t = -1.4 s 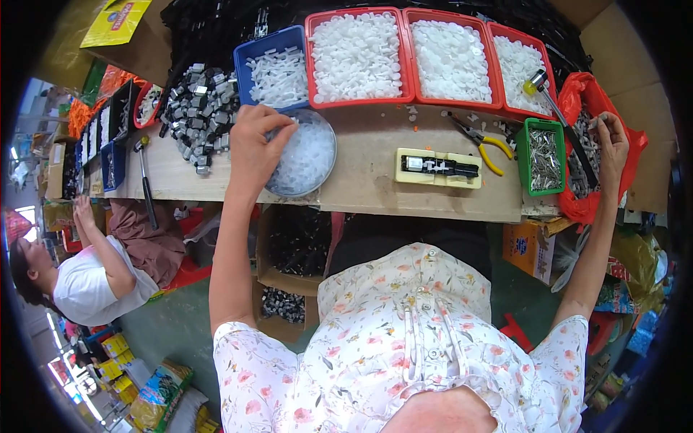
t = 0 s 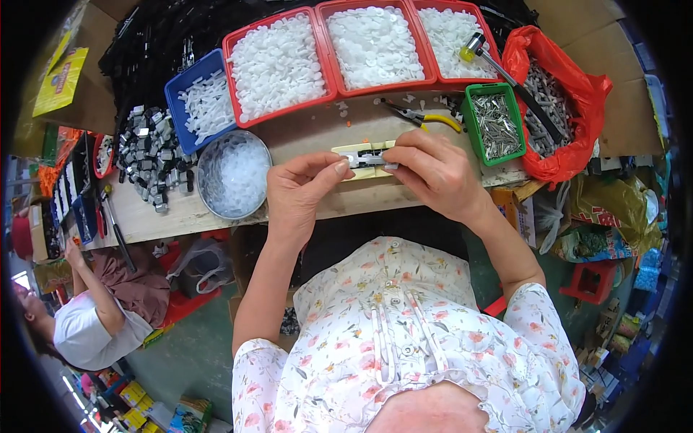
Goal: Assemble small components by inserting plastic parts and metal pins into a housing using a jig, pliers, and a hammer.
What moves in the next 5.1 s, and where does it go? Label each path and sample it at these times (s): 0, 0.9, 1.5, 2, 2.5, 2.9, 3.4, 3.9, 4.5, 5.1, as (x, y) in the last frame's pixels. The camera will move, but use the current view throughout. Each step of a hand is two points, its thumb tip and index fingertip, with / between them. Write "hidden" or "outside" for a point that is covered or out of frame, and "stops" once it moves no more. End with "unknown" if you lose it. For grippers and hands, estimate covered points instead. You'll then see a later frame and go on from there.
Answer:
black plastic housing cover: hidden hidden hidden hidden hidden hidden outside (389, 127) (375, 158) (379, 156)
white plastic stick: (353, 161) (372, 158) hidden hidden hidden hidden hidden hidden hidden hidden
gray plastic rod: (388, 166) (399, 156) (399, 156) (403, 157) (406, 153) (406, 153) (406, 153) (406, 153) hidden hidden
left hand: (340, 168)/(341, 157) (370, 166)/(365, 145) (380, 163)/(380, 150) (383, 167)/(384, 156) (384, 168)/(385, 156) (385, 164)/(383, 147) (357, 136)/(355, 115) (339, 130)/(339, 119) (328, 156)/(316, 138) (369, 175)/(375, 152)
right hand: (395, 168)/(390, 155) (410, 176)/(409, 151) (412, 174)/(411, 153) (417, 169)/(416, 153) (423, 142)/(418, 119) outside outside (403, 140)/(404, 111) (391, 169)/(393, 146) (414, 148)/(414, 122)

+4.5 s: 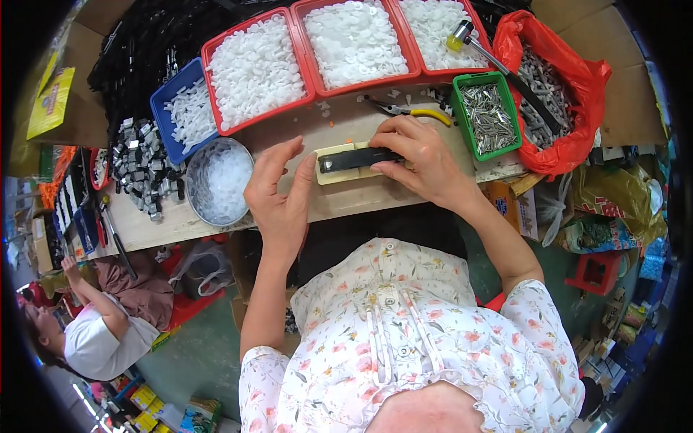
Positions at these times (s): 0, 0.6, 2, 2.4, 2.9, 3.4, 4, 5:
mallet with yellow and black head: (506, 71) (506, 71) (453, 181) (448, 180) (414, 167) (420, 169) (424, 185) (481, 167)
left hand: (310, 160)/(297, 141) (355, 176)/(360, 152) (353, 178)/(359, 151) (360, 175)/(361, 149) (376, 189)/(371, 163) (364, 198)/(361, 174) (352, 193)/(352, 178) (354, 190)/(353, 177)
right hand: (377, 168)/(378, 144) (401, 146)/(399, 119) (450, 182)/(443, 154) (444, 184)/(437, 159) (416, 172)/(403, 144) (416, 175)/(404, 148) (424, 187)/(414, 161) (467, 170)/(471, 146)

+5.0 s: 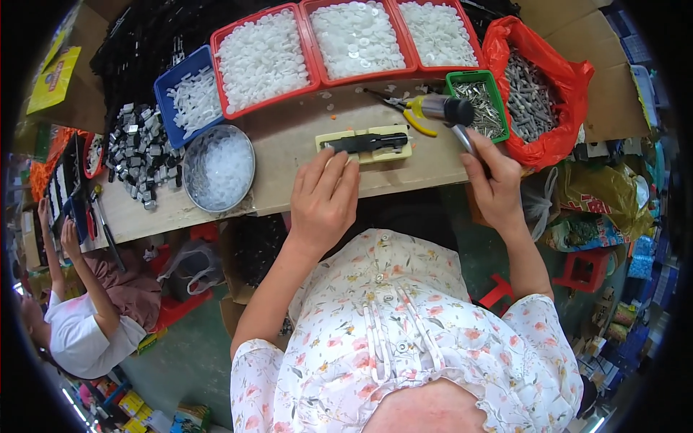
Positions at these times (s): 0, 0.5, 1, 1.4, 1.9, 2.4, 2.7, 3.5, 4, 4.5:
mallet with yellow and black head: (472, 149) (496, 72) stops
yellow-handled pliers: (405, 108) (405, 108) (405, 108) (409, 109) (404, 135) (411, 168) (397, 174) (407, 120) (401, 117) (400, 112)
black plastic housing: (365, 143) (369, 143) (359, 131) (342, 130) (352, 137) (351, 202) (343, 206) hidden hidden hidden
black plastic housing cover: (365, 141) (369, 141) (359, 129) (339, 129) (351, 136) (348, 201) (341, 205) hidden hidden hidden
left hand: (352, 176)/(351, 162) (372, 152)/(372, 134) (365, 143)/(364, 107) (355, 134)/(348, 117) (363, 135)/(358, 136) (354, 157)/(364, 200) (338, 170)/(355, 217) (282, 112)/(287, 104) (258, 13)/(260, 10) (265, 18)/(265, 17)
right hand: (459, 155)/(462, 133) (495, 76)/(499, 65) (420, 126)/(422, 110) (422, 123)/(425, 116) (422, 148)/(411, 138) (428, 176)/(421, 171) (416, 180)/(408, 172) (422, 136)/(415, 120) (415, 147)/(410, 116) (404, 124)/(397, 97)

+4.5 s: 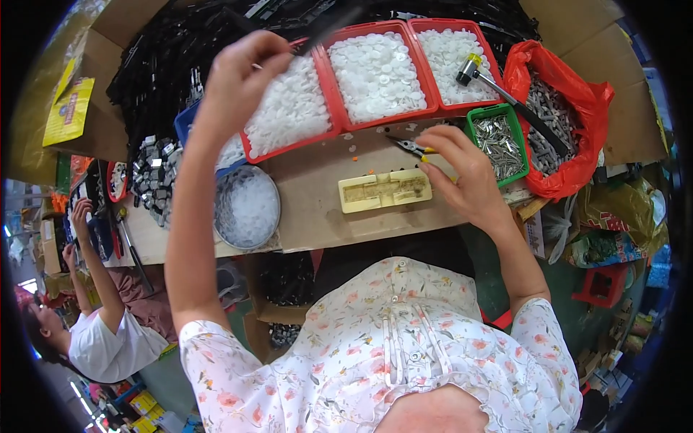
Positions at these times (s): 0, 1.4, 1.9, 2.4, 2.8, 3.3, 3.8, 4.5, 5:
black plastic housing: (323, 30) (384, 184) stops
small silver and black block: hidden (203, 215) (232, 230) (362, 212) (356, 193) stops
left hand: (285, 59)/(284, 57) (206, 219)/(202, 207) (236, 236)/(235, 220) (351, 201)/(350, 204) (347, 204)/(338, 190) (360, 205)/(359, 189) (314, 151)/(313, 140) (295, 125)/(292, 123) (331, 131)/(332, 125)
right hand: (428, 167)/(421, 140) (415, 198)/(399, 184) (411, 201)/(399, 186) (367, 222)/(362, 200) (365, 196)/(364, 180) (367, 196)/(361, 181) (505, 149)/(506, 139) (505, 146)/(506, 141) (513, 139)/(515, 133)

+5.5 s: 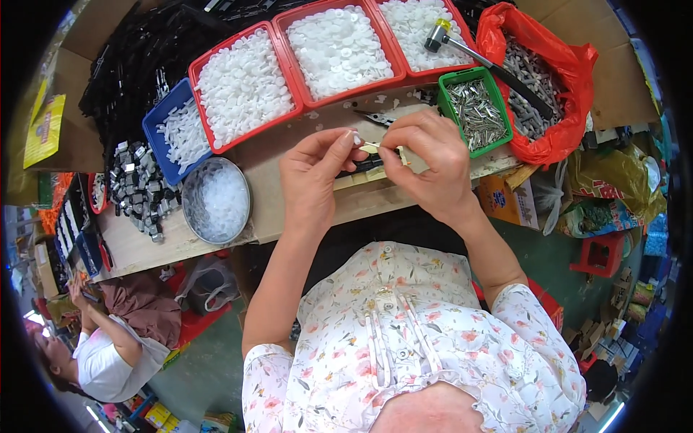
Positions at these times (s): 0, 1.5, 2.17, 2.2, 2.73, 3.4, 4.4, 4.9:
small white plastic gear: (357, 140) (353, 169) (339, 169) stops
small metal pin: (371, 144) (355, 168) (343, 169) (343, 169) (343, 168) hidden hidden hidden
white plastic disc gear: hidden hidden hidden hidden hidden hidden (349, 69) (375, 110)
small metal pin: hidden hidden hidden hidden hidden (473, 109) (441, 105) (382, 108)
left hand: (346, 137)/(352, 131) (358, 183)/(348, 161) (346, 191)/(343, 174) (346, 192)/(343, 174) (347, 186)/(344, 173) (343, 78)/(345, 72) (348, 72)/(345, 63) (374, 110)/(376, 99)
right hand: (389, 150)/(393, 145) (364, 171)/(363, 162) (356, 166)/(352, 159) (355, 166)/(352, 158) (364, 157)/(364, 150) (479, 107)/(480, 101) (444, 106)/(444, 100) (390, 109)/(389, 103)

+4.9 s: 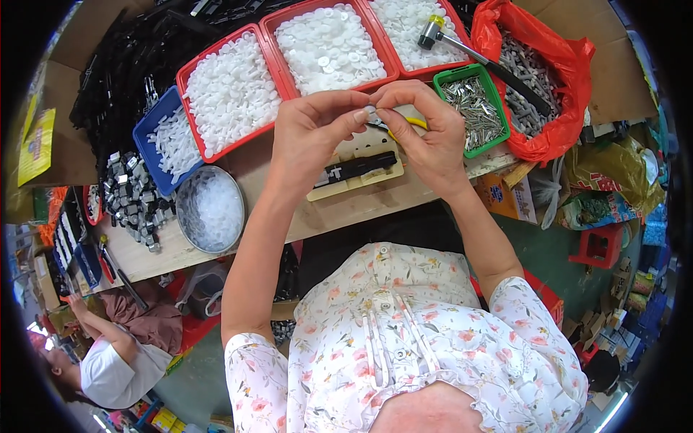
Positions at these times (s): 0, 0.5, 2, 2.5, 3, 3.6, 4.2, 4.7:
white plastic disc gear: (368, 113) (372, 117) (337, 171) (334, 173) hidden hidden hidden hidden
small metal pin: (375, 110) (376, 113) (339, 172) (336, 172) hidden hidden hidden hidden
small white plastic wheel: hidden hidden hidden hidden hidden hidden (416, 60) (394, 111)
small metal pin: hidden hidden hidden hidden hidden hidden (465, 96) (401, 113)
left hand: (367, 113)/(368, 100) (372, 119)/(371, 106) (329, 180)/(323, 169) (325, 186)/(321, 176) (336, 171)/(333, 162) (404, 59)/(410, 55) (414, 57)/(414, 58) (387, 106)/(388, 109)
right hand: (383, 112)/(382, 105) (385, 122)/(385, 114) (355, 175)/(353, 169) (360, 181)/(349, 175) (462, 114)/(465, 105) (475, 109)/(476, 103) (470, 99)/(472, 96) (410, 121)/(412, 112)

